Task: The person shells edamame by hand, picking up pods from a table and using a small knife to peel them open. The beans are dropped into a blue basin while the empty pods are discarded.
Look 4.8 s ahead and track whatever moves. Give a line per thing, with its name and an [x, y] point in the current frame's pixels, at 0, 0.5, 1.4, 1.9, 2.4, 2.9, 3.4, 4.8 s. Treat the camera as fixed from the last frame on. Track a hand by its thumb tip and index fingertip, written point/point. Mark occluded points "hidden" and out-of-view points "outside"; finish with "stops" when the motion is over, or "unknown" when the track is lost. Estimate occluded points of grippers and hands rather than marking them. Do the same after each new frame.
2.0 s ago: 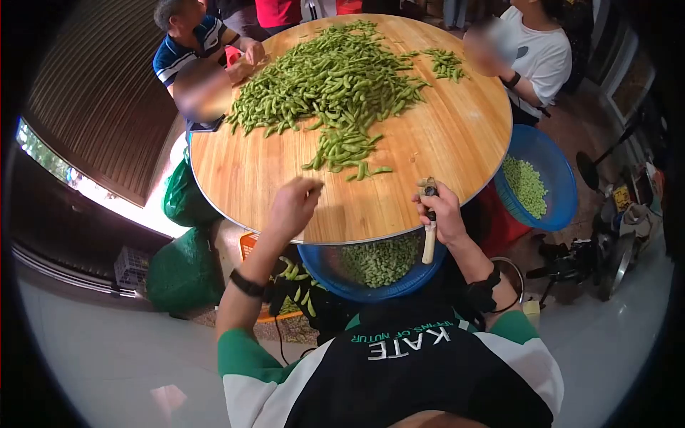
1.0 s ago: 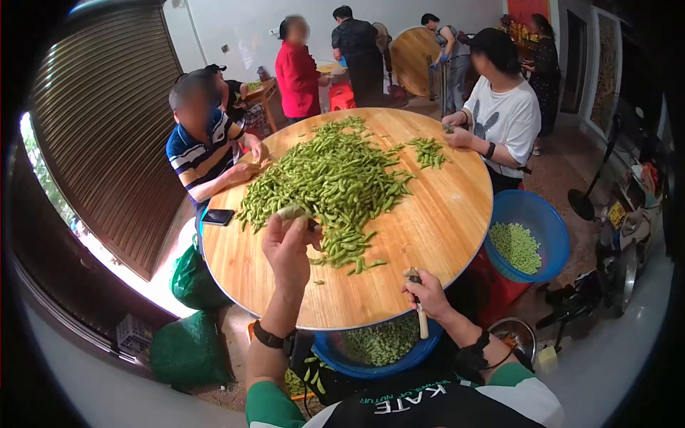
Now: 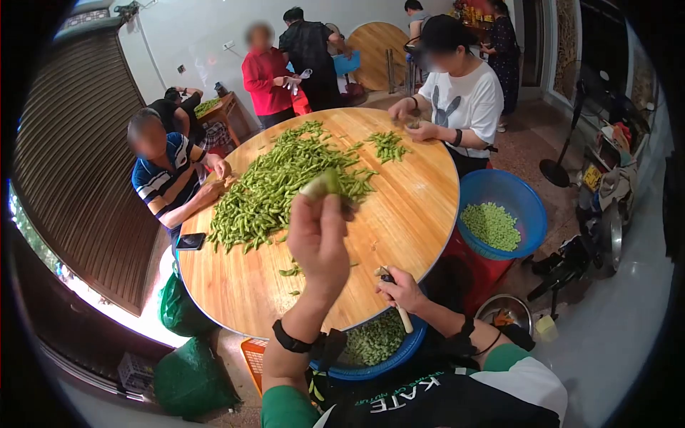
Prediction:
small knife with cream handle: [399, 306] [400, 307] [396, 336] [392, 344] [402, 349] [398, 349] hidden [387, 340]
green edamame pod: [330, 182] [373, 187] [358, 301] [356, 308] [362, 314] [358, 318] [361, 327] hidden
left hand: [333, 198]/[330, 180] [376, 204]/[376, 188] [355, 309]/[357, 306] [351, 314]/[353, 310] [363, 320]/[359, 320] [356, 320]/[354, 321] [360, 339]/[355, 334] [346, 315]/[344, 309]
right hand: [380, 283]/[377, 277] [381, 281]/[379, 280] [371, 313]/[356, 303] [368, 319]/[358, 313] [371, 323]/[368, 328] [369, 327]/[365, 332] [367, 328]/[368, 319] [363, 312]/[346, 305]

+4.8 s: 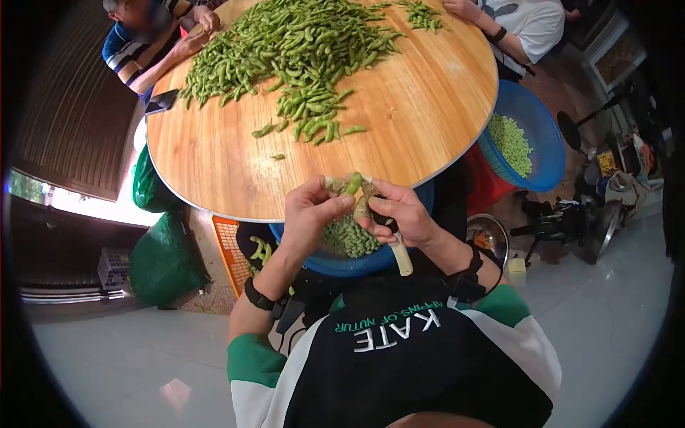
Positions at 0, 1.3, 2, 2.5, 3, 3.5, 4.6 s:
green edamame pod: [353, 184] [359, 194] [360, 225] [367, 228] hidden hidden hidden
green edamame pod: [262, 132] [262, 132] [262, 132] [262, 132] [262, 132] [263, 138] [355, 196]
left hand: [348, 199]/[345, 190] [351, 203]/[354, 209] [356, 226]/[351, 232] [373, 246]/[370, 228] [253, 166]/[253, 155] [262, 142]/[260, 141] [342, 211]/[348, 204]
right hand: [373, 201]/[350, 185] [372, 214]/[360, 195] [371, 231]/[373, 221] [384, 233]/[382, 222] [367, 230]/[367, 222] [378, 216]/[365, 204] [375, 211]/[352, 202]

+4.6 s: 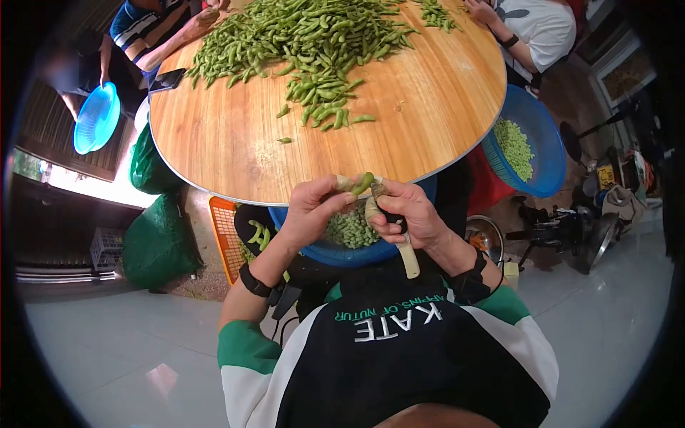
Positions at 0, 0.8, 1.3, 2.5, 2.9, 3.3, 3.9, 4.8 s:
small knife with cream handle: [406, 248] [399, 251] [395, 241] hidden hidden [407, 225] [411, 223] [408, 237]
green edamame pod: [363, 183] [366, 180] [367, 185] [363, 220] [324, 217] hidden hidden hidden
green edamame pod: hidden hidden hidden hidden hidden hidden [360, 136] [380, 182]
left hand: [349, 197]/[355, 191] [355, 197]/[358, 177] [355, 192]/[356, 206] [361, 228]/[354, 230] [316, 233]/[320, 220] [293, 173]/[293, 167] [365, 141]/[365, 141] [367, 182]/[373, 178]
right hand: [383, 199]/[360, 189] [382, 189]/[361, 182] [367, 201]/[361, 185] [370, 228]/[373, 218] [377, 218]/[379, 208] [388, 188]/[378, 176] [395, 177]/[383, 158] [392, 196]/[373, 175]

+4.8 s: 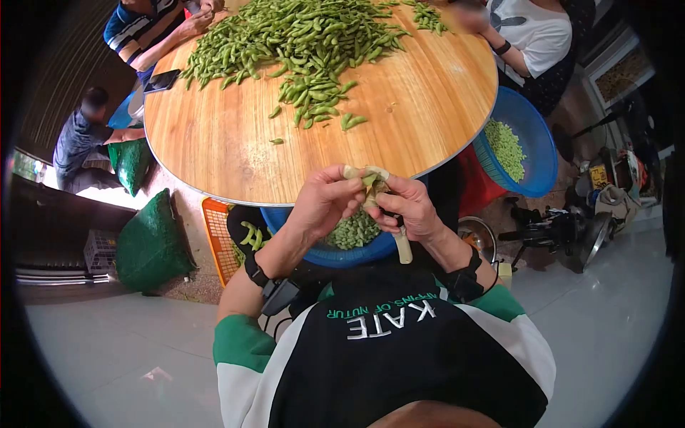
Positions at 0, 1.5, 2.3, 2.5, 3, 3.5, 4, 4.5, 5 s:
small knife with cream handle: [399, 235] hidden hidden hidden [417, 215] [415, 215] [411, 224] [418, 236] [415, 227]
green edamame pod: [370, 182] [361, 202] [373, 208] [359, 209] hidden hidden hidden hidden hidden
green edamame pod: [346, 121] [346, 121] [346, 121] [346, 121] [346, 121] [346, 114] [376, 156] [371, 174] [378, 188]
left hand: [358, 181]/[363, 177] [354, 193]/[362, 194] [368, 212]/[371, 209] [358, 210]/[353, 201] [247, 183]/[243, 175] [348, 120]/[342, 116] [376, 166]/[374, 158] [367, 175]/[367, 172] [363, 184]/[367, 180]
right hand: [383, 196]/[364, 174] [372, 217]/[366, 201] [386, 224]/[382, 214] [382, 229]/[372, 221] [394, 178]/[384, 161] [394, 171]/[383, 160] [391, 173]/[377, 166] [384, 194]/[368, 167] [389, 202]/[372, 196]

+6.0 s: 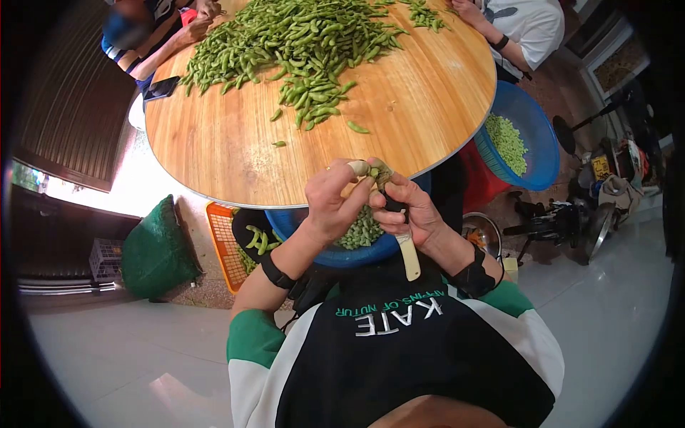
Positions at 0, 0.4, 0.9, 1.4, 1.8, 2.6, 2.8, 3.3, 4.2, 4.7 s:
small knife with cream handle: [406, 246] [402, 243] [397, 189] hidden hidden hidden hidden [402, 237] hidden hidden
green edamame pod: [374, 172] [370, 170] [368, 176] [370, 196] [352, 201] hidden hidden hidden hidden hidden
short green edamame pod: [279, 143] [279, 143] [279, 143] [279, 143] [279, 143] [279, 143] [279, 136] [356, 181] [359, 201] [294, 219]
left hand: [366, 182]/[366, 172] [361, 173]/[365, 172] [364, 182]/[361, 171] [361, 210]/[356, 194] [347, 216]/[345, 203] [267, 176]/[272, 164] [275, 143]/[278, 136] [350, 182]/[355, 185] [354, 194]/[359, 196] [297, 227]/[296, 222]
right hand: [393, 185]/[370, 163] [385, 185]/[364, 165] [378, 186]/[384, 166] [377, 206]/[378, 195] [364, 204]/[365, 195] [373, 221]/[371, 212] [376, 213]/[374, 202] [375, 200]/[359, 176] [369, 209]/[362, 189] [374, 216]/[372, 200]

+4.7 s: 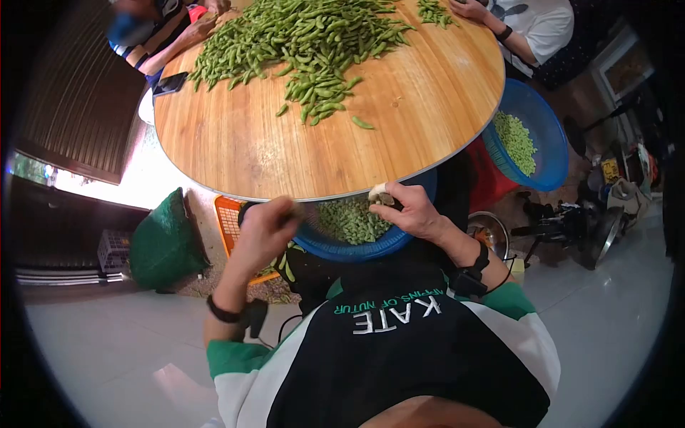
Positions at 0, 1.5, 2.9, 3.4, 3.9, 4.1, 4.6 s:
green edamame pod: [363, 123] [371, 170] [374, 185] [333, 220] hidden hidden hidden
green edamame pod: [283, 110] [283, 110] [283, 110] [283, 110] [275, 105] [285, 106] [370, 170]
left hand: [298, 221]/[297, 216] [360, 176]/[362, 169] [364, 197]/[366, 197] [329, 233]/[332, 224] [275, 106]/[275, 106] [283, 115]/[281, 110] [364, 173]/[365, 171]
right hand: [375, 212]/[374, 196] [382, 188]/[365, 168] [374, 194]/[378, 175] [376, 212]/[375, 203] [374, 200]/[369, 186] [382, 194]/[370, 177] [384, 186]/[368, 167]

